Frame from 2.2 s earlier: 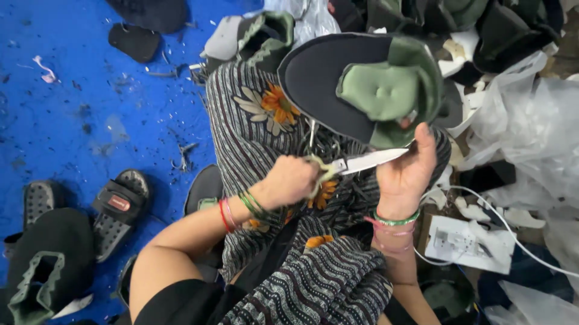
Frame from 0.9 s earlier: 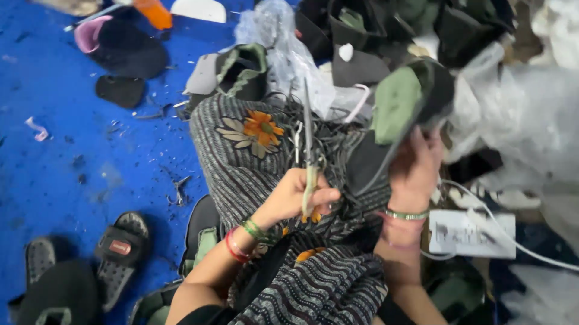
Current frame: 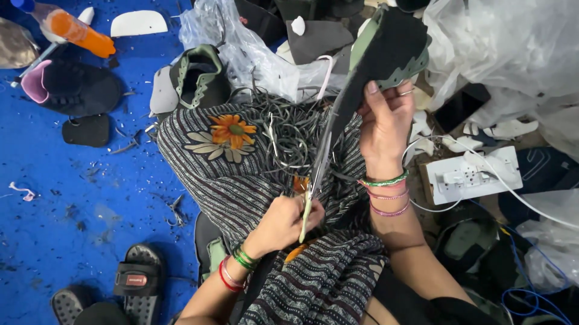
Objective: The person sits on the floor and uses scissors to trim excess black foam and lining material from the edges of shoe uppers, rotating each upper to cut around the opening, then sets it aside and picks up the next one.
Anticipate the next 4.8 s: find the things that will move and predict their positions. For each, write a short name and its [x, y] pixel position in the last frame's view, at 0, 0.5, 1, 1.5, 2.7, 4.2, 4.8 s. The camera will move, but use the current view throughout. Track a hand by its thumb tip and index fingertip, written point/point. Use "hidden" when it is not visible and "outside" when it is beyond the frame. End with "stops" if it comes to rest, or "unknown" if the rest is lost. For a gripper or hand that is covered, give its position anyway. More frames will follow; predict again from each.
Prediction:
large scissors with pale yellow handles: [310, 191] [310, 190] [306, 173] [300, 163] [243, 128] [295, 174] [263, 167]
black shoe upper with green lining: [380, 68] [378, 66] [355, 69] [361, 64] [288, 150] [327, 109] [325, 108]
left hand: [318, 217]/[318, 213] [317, 227]/[321, 224] [310, 217]/[315, 213] [313, 203]/[312, 208] [285, 144]/[286, 157] [311, 213]/[314, 218] [284, 204]/[288, 209]
right hand: [371, 84]/[385, 77] [361, 94]/[378, 77] [341, 106]/[357, 73] [339, 104]/[356, 83] [309, 138]/[306, 116] [321, 126]/[334, 95] [321, 121]/[334, 91]

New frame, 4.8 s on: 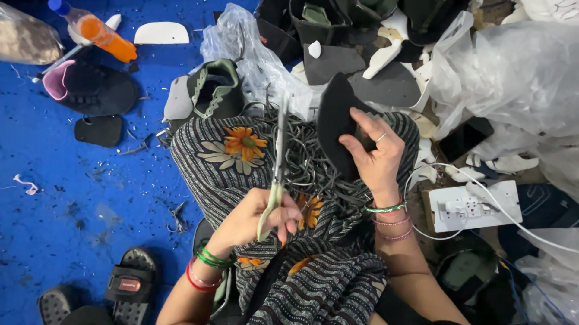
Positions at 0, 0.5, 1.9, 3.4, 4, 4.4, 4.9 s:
large scissors with pale yellow handles: [278, 176] [278, 159] [324, 169] hidden [263, 96] [257, 98] [247, 125]
black shoe upper with green lining: [318, 20] [318, 20] [318, 20] [318, 20] [326, 11] [332, 39] [305, 130]
left hand: [295, 213]/[298, 219] [321, 179]/[311, 163] [332, 209]/[326, 203] outside [291, 122]/[280, 113] [284, 117]/[281, 112] [294, 138]/[293, 135]
right hand: [337, 137]/[352, 110] [349, 131]/[359, 101] [339, 139]/[348, 117] [366, 123]/[359, 116] [329, 54]/[329, 32] [328, 70]/[340, 76] [329, 163]/[323, 161]

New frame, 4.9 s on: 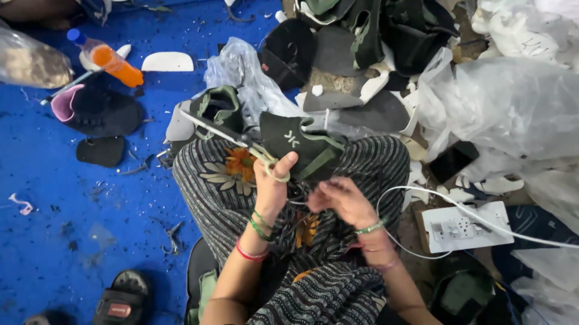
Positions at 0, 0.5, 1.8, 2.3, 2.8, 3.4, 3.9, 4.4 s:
large scissors with pale yellow handles: [246, 144] [265, 162] [311, 212] [308, 219] [304, 212] [304, 214] [305, 214] [310, 211]
black shoe upper with green lining: [300, 147] [313, 160] [351, 138] [347, 152] [361, 140] [349, 143] [361, 140] [353, 144]
left hand: [291, 157]/[289, 155] [317, 189]/[308, 187] [298, 238]/[290, 232] [293, 245]/[276, 231] [283, 232]/[275, 229] [283, 235]/[275, 230] [293, 242]/[273, 230] [287, 236]/[282, 231]
right hand: [325, 182]/[319, 180] [332, 207]/[336, 175] [375, 183]/[383, 147] [401, 169]/[389, 144] [401, 175]/[398, 145] [392, 171]/[386, 144] [408, 170]/[400, 147] [376, 185]/[378, 154]

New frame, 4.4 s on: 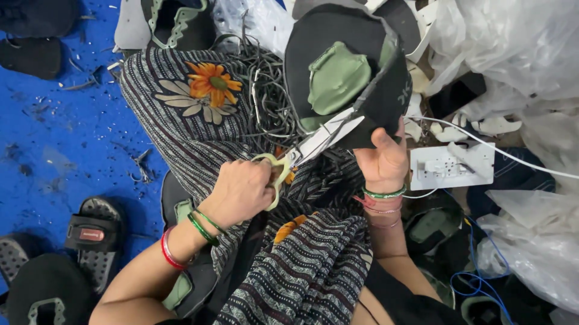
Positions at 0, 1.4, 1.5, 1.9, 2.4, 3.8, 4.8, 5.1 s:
large scissors with pale yellow handles: [295, 156] [309, 164] [308, 163] [307, 176] [312, 175] [308, 168] [307, 161] [302, 159]
black shoe upper with green lining: [347, 76] [350, 75] [357, 85] [356, 88] [343, 96] [328, 97] [334, 90] [335, 90]
left hand: [268, 184]/[262, 178] [305, 199]/[289, 193] [302, 194]/[288, 190] [301, 209]/[286, 194] [297, 210]/[286, 191] [299, 205]/[286, 185] [295, 203]/[280, 186] [291, 196]/[279, 182]
right hand: [377, 133]/[382, 94] [359, 153]/[377, 107] [369, 153]/[379, 110] [381, 139]/[382, 113] [365, 153]/[369, 113] [339, 159]/[340, 135] [328, 157]/[329, 132] [326, 151]/[330, 129]

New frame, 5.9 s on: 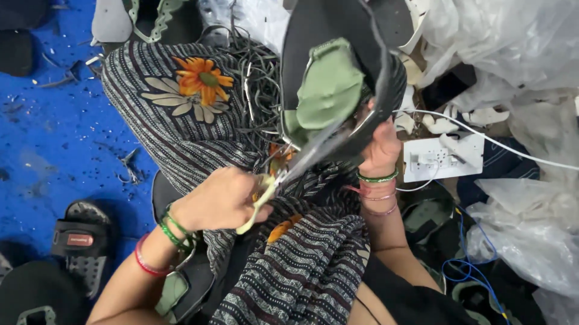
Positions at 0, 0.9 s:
black shoe upper with green lining: [337, 81] [321, 88]
right hand: [382, 131]/[371, 105] [351, 144]/[363, 101]

